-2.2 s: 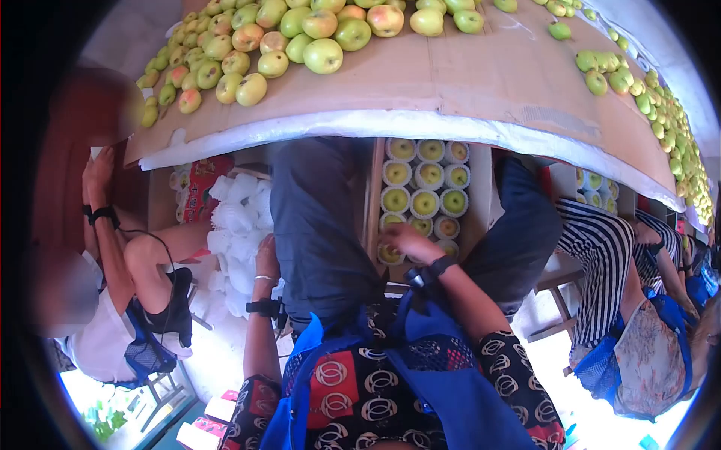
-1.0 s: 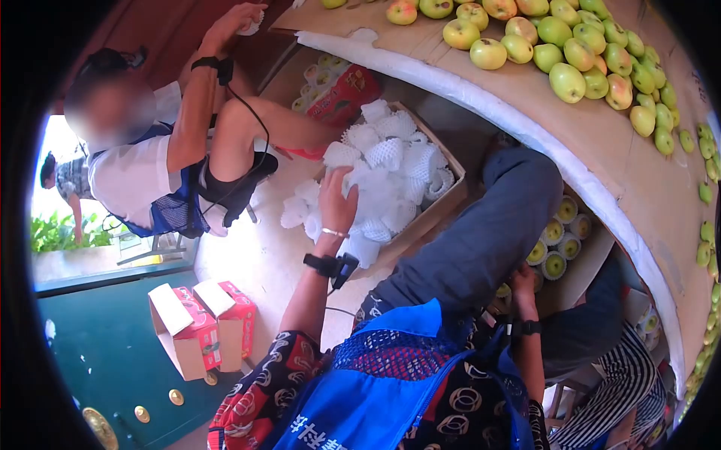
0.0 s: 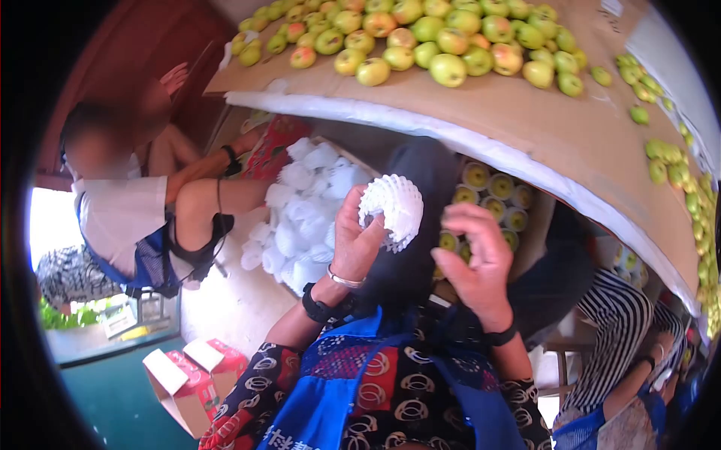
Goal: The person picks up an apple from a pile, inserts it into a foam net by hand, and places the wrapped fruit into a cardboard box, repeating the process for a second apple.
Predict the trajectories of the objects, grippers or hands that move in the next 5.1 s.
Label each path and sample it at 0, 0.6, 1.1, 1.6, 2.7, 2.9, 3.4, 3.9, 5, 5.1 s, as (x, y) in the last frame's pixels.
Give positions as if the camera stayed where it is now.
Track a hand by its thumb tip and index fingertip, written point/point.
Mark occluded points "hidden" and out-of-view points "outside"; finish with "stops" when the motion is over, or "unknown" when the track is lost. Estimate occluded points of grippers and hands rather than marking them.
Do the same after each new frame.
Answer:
white foam net sleeve: (392, 209) (448, 256) (472, 264) (471, 245) (488, 219) (485, 220) (477, 228) (478, 234) (442, 180) (450, 196)
left hand: (385, 213)/(381, 189) (444, 263)/(446, 220) (458, 286)/(478, 236) (449, 265)/(468, 228) (463, 218)/(475, 216) (459, 229)/(470, 220) (457, 224)/(470, 222) (475, 258)/(476, 202) (444, 197)/(443, 186) (446, 203)/(441, 195)
right hand: (436, 254)/(450, 226) (467, 294)/(475, 256) (496, 270)/(497, 242) (498, 243)/(492, 223) (506, 249)/(523, 233) (491, 244)/(515, 229) (489, 246)/(500, 244) (484, 244)/(498, 235) (536, 92)/(553, 77) (544, 77)/(560, 65)

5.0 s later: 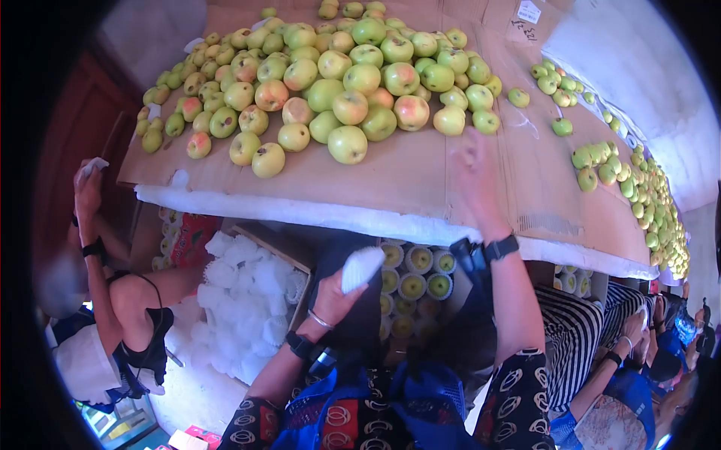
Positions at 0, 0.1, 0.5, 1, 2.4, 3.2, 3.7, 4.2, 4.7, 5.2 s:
white foam net sleeve: (362, 269) (372, 283) (370, 275) (386, 287) (395, 306) (403, 321) (402, 297) (408, 289) (379, 296) (389, 296)
yellow-green apple: (449, 120) (449, 120) (447, 126) (477, 258) (496, 300) (448, 316) (432, 316) (416, 318) (405, 322) (420, 313)
left hand: (366, 287)/(363, 274) (370, 292)/(363, 283) (369, 287)/(362, 278) (371, 301)/(370, 290) (378, 312)/(381, 306) (381, 317)/(383, 301) (398, 318)/(396, 310) (389, 309)/(392, 297) (384, 296)/(385, 302) (402, 320)/(396, 320)
right hand: (451, 153)/(470, 130) (459, 130)/(477, 109) (441, 132)/(460, 111) (475, 289)/(496, 233) (521, 307)/(493, 285) (472, 315)/(441, 299) (428, 331)/(439, 303) (424, 326)/(416, 306) (399, 347)/(414, 307) (404, 331)/(433, 300)

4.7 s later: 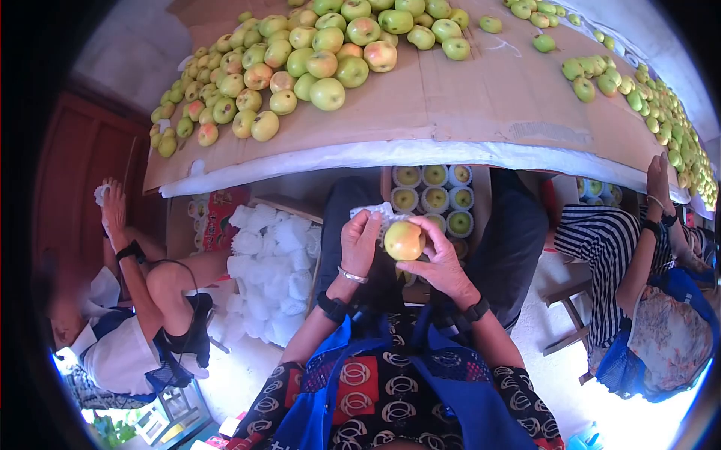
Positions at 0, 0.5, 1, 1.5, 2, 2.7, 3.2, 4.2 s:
white foam net sleeve: (374, 216) (383, 214) (404, 203) (401, 202) (403, 208) (409, 206) (414, 205) (410, 222)
yellow-green apple: (404, 240) (420, 230) (417, 218) (405, 221) (398, 223) (415, 216) (422, 214) (414, 222)
left hand: (381, 217)/(384, 224) (400, 236)/(395, 238) (391, 218)/(392, 221) (413, 242)/(384, 201) (412, 242)/(385, 200) (408, 240)/(406, 212) (403, 234)/(405, 228) (378, 204)/(374, 180)
right hand: (401, 266)/(410, 221) (405, 250)/(429, 213) (409, 238)/(435, 203) (426, 229)/(433, 213) (414, 239)/(411, 231) (413, 235)/(435, 207) (418, 236)/(434, 206) (416, 242)/(428, 207)

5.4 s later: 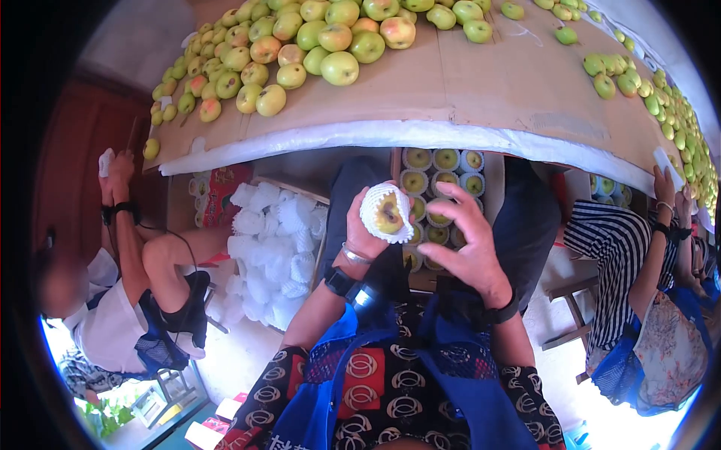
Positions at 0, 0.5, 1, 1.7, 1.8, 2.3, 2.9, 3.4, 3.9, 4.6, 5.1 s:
white foam net sleeve: (386, 213) (392, 209) (400, 222) (413, 231) (409, 226) (413, 222) (412, 222) (417, 224) (413, 237) (408, 242) (403, 251)
yellow-green apple: (386, 213) (392, 210) (398, 221) (412, 230) (407, 225) (409, 222) (408, 222) (413, 225) (412, 236) (408, 241) (403, 250)
left hand: (365, 189)/(394, 183) (366, 192)/(397, 183) (374, 195)/(405, 194) (394, 205)/(417, 205) (388, 204)/(410, 202) (383, 196)/(406, 197) (382, 195)/(406, 196) (399, 202)/(407, 203) (414, 215)/(413, 215) (409, 224)/(423, 220) (405, 229)/(421, 225)
right hand: (426, 243)/(434, 201) (407, 242)/(411, 235) (426, 232)/(436, 206) (426, 215)/(427, 200) (428, 213)/(433, 194) (424, 222)/(432, 211) (429, 228)/(432, 219) (419, 236)/(424, 210) (414, 242)/(424, 212) (438, 232)/(420, 221) (440, 240)/(432, 232)

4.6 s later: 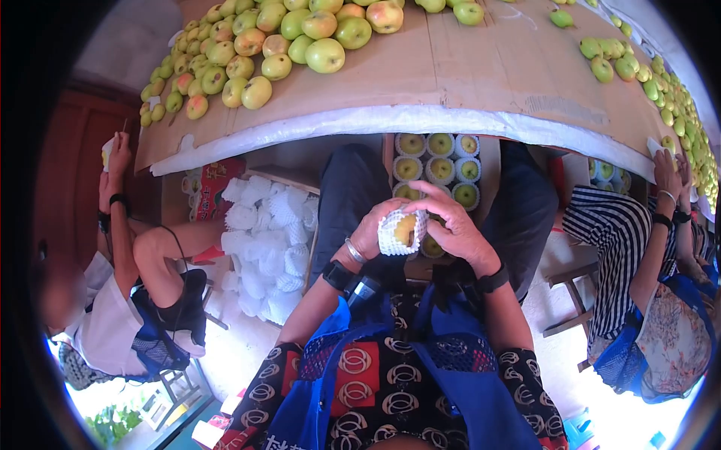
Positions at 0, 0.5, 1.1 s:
left hand: (401, 213)/(415, 208) (397, 218)/(414, 213) (397, 257)/(415, 212)
right hand: (432, 220)/(412, 209) (434, 228)/(425, 221) (430, 239)/(430, 226)

